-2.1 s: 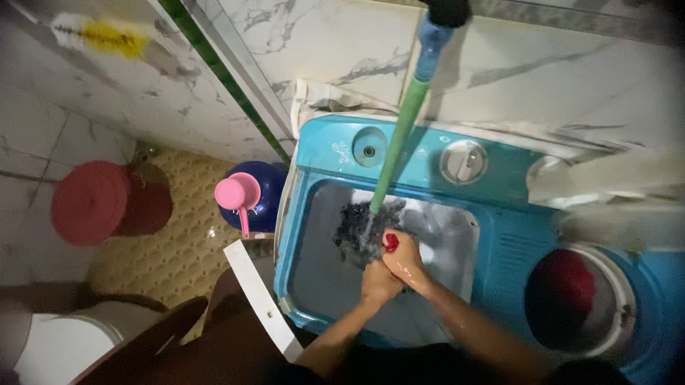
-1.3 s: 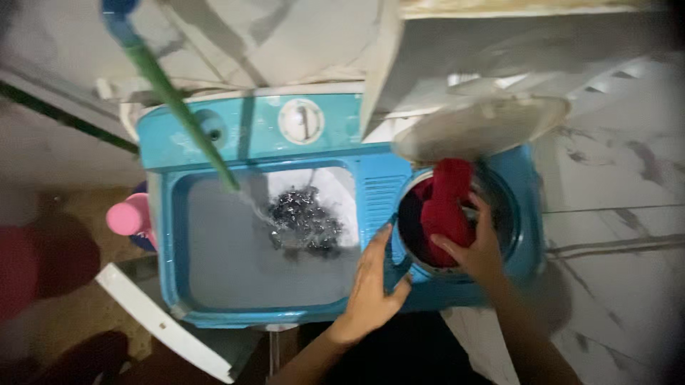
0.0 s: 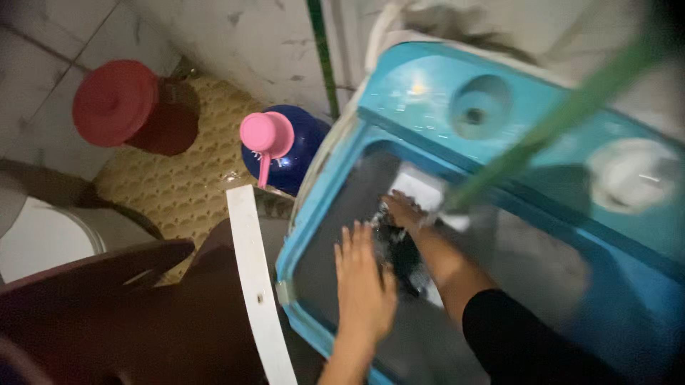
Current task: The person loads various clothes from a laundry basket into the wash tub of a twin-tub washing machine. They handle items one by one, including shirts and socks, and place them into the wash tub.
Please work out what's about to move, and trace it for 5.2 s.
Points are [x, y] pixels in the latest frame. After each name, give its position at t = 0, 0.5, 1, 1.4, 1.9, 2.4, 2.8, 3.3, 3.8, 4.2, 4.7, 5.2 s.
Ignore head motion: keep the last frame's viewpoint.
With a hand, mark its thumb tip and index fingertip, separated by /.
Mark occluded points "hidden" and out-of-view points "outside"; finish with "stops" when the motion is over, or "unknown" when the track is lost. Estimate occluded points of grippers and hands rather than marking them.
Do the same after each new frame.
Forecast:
dark blue garment: [400, 252] [420, 244] [401, 244] [404, 222] [427, 257] [420, 230] [433, 246] [426, 233] [438, 273] [465, 306] outside outside
left hand: [384, 267]/[362, 224] [389, 269]/[360, 227] [396, 266]/[368, 237] [375, 216]/[407, 229] [418, 218]/[431, 242] [425, 246]/[430, 239] [446, 264]/[439, 261] [431, 264]/[421, 252] [453, 306]/[442, 279] [449, 328]/[426, 287] outside outside
right hand: [384, 219]/[386, 202] [393, 283]/[396, 266] [398, 249]/[405, 230] [401, 226]/[416, 213] [432, 235]/[431, 234] [448, 219]/[453, 201] [444, 222]/[418, 208] [407, 226]/[416, 207] [411, 268]/[421, 252] [435, 287]/[450, 265] outside outside/[664, 382]

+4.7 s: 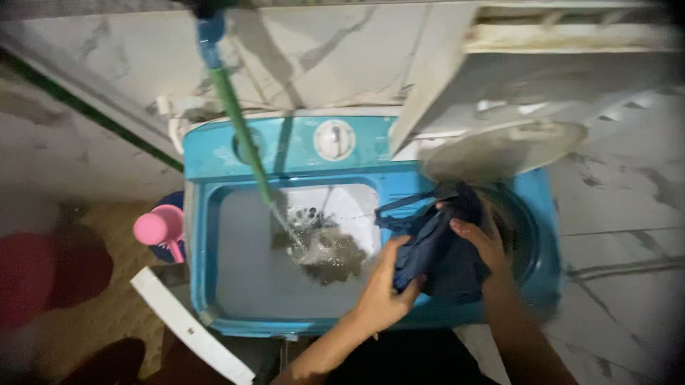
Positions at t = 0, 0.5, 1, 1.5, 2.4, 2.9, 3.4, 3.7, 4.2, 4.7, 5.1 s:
dark blue garment: [441, 246] [455, 244] [451, 235] [447, 235] [461, 233] stops
small white cloth: hidden hidden hidden hidden hidden hidden hidden hidden [291, 233] [307, 241] [314, 232]
left hand: [426, 280]/[409, 235] [436, 268]/[438, 236] [443, 282]/[439, 227] [459, 219]/[460, 189] [366, 264]/[359, 234] [277, 261]/[247, 242] [266, 261]/[238, 247] [271, 265]/[247, 255] [287, 241]/[289, 243] [287, 212]/[318, 220] [306, 239]/[319, 230]
right hand: [449, 222]/[451, 192] [458, 266]/[464, 235] [456, 276]/[461, 228] [450, 265]/[444, 229] [412, 231]/[406, 224] [316, 228]/[316, 216] [332, 271]/[324, 261] [343, 284]/[332, 273] [306, 235]/[292, 217] [315, 245]/[308, 237] [325, 218]/[328, 221]

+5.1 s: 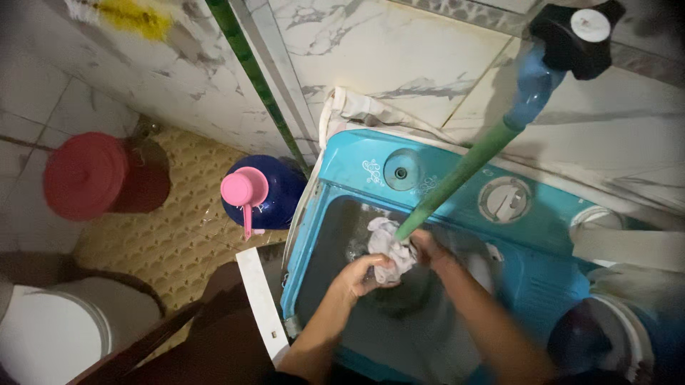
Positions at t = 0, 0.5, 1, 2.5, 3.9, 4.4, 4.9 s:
small white cloth: [390, 250] [397, 266] [395, 248] [632, 367] [662, 333] stops
black tap knob: [579, 35] [579, 35] [579, 35] [579, 35] [579, 35] outside outside
left hand: [387, 261]/[399, 253] [409, 276]/[410, 276] [409, 276]/[393, 269] outside/[615, 369] [411, 236]/[395, 191] [561, 149]/[505, 72] [535, 176]/[476, 86]
right hand: [400, 237]/[398, 239] [382, 247]/[381, 244] [382, 248]/[391, 238] [626, 373]/[652, 349] [483, 210]/[482, 194] outside outside

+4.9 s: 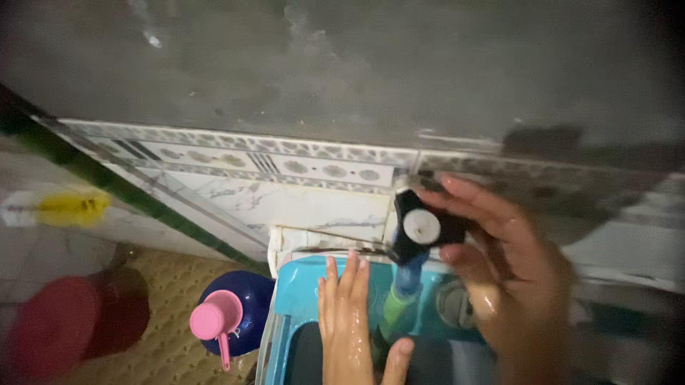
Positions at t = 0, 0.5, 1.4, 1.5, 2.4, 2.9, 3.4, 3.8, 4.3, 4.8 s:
small white cloth: outside outside [556, 368] [552, 368] outside outside outside outside outside hidden
black tap knob: [423, 226] [390, 229] stops
slotted plastic spinner disc: hidden hidden hidden hidden hidden [670, 376] outside outside outside outside
round white inner spinner lid: [614, 340] [614, 340] [614, 340] [614, 340] [614, 340] [653, 365] [663, 350] [654, 341] stops
left hand: [410, 335]/[356, 266] outside/[430, 359] outside outside [574, 373]/[573, 333] outside/[618, 384] outside outside outside outside
right hand: [442, 245]/[458, 189] outside/[455, 364] outside/[510, 349] outside/[494, 357] outside/[649, 371] outside outside outside outside outside

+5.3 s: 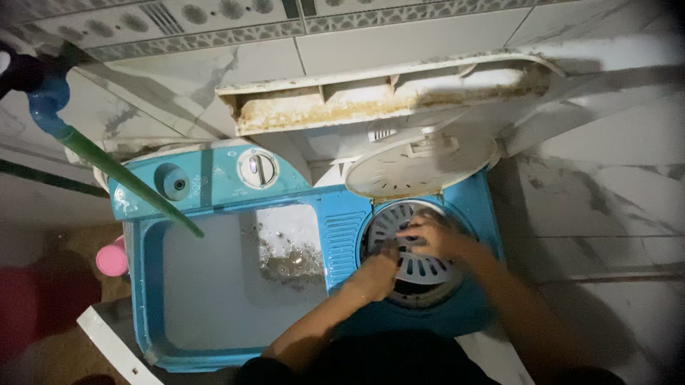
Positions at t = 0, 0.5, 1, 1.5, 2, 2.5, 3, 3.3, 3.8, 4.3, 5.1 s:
slotted plastic spinner disc: [414, 246] [410, 244] [410, 240] [412, 230] [408, 231] [408, 231] hidden hidden hidden hidden hidden
round white inner spinner lid: [421, 164] [421, 164] [421, 164] [421, 164] [421, 164] [424, 220] [410, 244] [412, 242] [452, 234] hidden hidden
large white outer spinner lid: [387, 115] [387, 115] [387, 115] [387, 115] [387, 115] [387, 115] [387, 115] [387, 115] [387, 115] [432, 227] [402, 240]
left hand: [390, 275]/[391, 242] [392, 274]/[391, 240] [389, 267]/[389, 251] [389, 262]/[389, 251] [357, 196]/[345, 159] [384, 260]/[385, 251] [375, 295]/[379, 284] [386, 296]/[385, 286] [431, 255]/[436, 211] [353, 278]/[356, 277] [362, 344]/[375, 296]
right hand: [413, 253]/[396, 235] [409, 258]/[401, 221] [406, 247]/[394, 218] [404, 231]/[390, 209] [450, 186]/[457, 172] [464, 261]/[457, 250] [430, 313]/[422, 288] [424, 302]/[421, 287] [509, 194]/[548, 150] [522, 288]/[513, 246] [433, 323]/[425, 309]

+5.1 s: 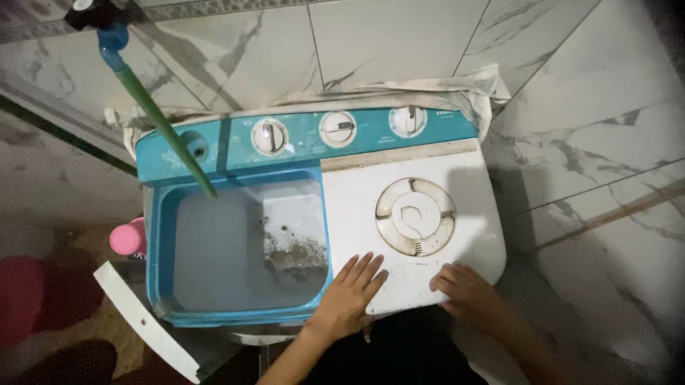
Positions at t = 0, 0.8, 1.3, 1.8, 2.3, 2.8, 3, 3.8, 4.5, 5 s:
large white outer spinner lid: [412, 225] [430, 207] [430, 207] [430, 207] [430, 207] [430, 207] [430, 207] [430, 207] hidden hidden
white spin timer dial: [408, 120] [408, 120] [416, 104] [428, 106] [431, 105] [414, 103] [414, 103] hidden hidden hidden
left hand: [369, 322]/[385, 272] [369, 226]/[380, 186] [389, 184]/[394, 135] [413, 184]/[405, 133] [428, 174]/[412, 129] [392, 238]/[365, 189] [367, 265]/[334, 222] outside outside outside
right hand: [442, 309]/[434, 293] [431, 169]/[422, 155] [428, 117]/[419, 96] [426, 111]/[445, 113] [434, 109]/[443, 121] [405, 216]/[407, 181] [377, 241]/[369, 207] outside outside outside

